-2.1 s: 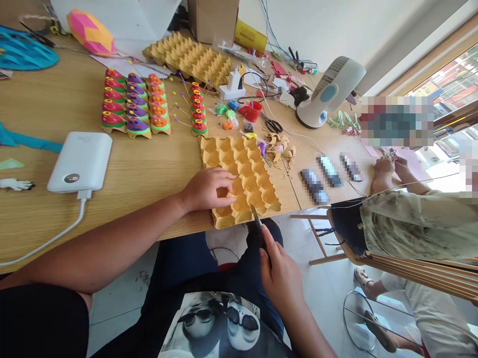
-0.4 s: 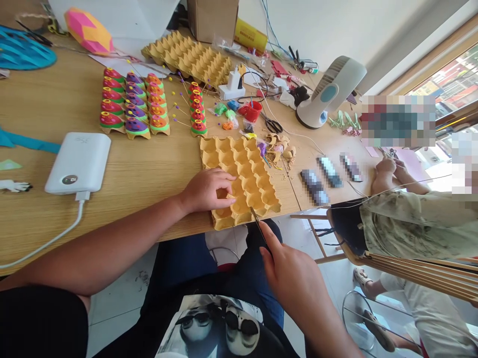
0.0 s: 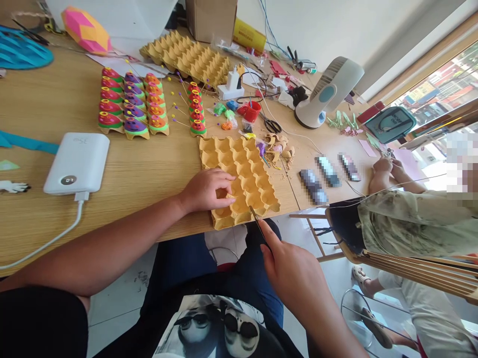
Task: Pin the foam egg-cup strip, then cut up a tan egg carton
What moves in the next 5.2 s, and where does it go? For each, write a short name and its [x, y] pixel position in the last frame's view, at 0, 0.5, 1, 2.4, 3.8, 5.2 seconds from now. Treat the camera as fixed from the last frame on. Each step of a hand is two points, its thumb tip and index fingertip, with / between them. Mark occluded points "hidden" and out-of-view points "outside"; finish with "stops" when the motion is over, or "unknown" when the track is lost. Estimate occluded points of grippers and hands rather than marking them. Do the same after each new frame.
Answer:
right hand: [266, 245]/[261, 220] [264, 246]/[259, 219] [263, 243]/[259, 217] [264, 249]/[260, 222] [274, 252]/[266, 227] [277, 257]/[269, 233]

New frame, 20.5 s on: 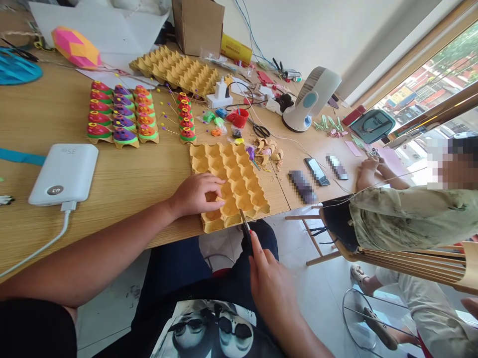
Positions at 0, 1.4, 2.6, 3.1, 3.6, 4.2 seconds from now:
black and red utility knife: [247, 231] [244, 222] [244, 221] [245, 221] [246, 222] [248, 228]
right hand: [258, 260]/[253, 233] [255, 253]/[250, 226] [256, 250]/[249, 223] [256, 251]/[249, 224] [257, 251]/[251, 225] [263, 259]/[252, 230]

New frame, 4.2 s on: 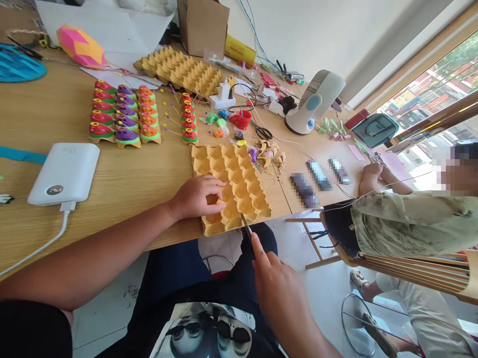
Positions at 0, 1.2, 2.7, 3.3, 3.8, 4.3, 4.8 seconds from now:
black and red utility knife: [249, 232] [246, 214] [243, 212] [242, 210] [242, 208] [243, 210] [241, 205]
right hand: [263, 264]/[252, 234] [255, 241]/[251, 215] [251, 238]/[247, 213] [250, 235]/[245, 211] [249, 234]/[245, 210] stops

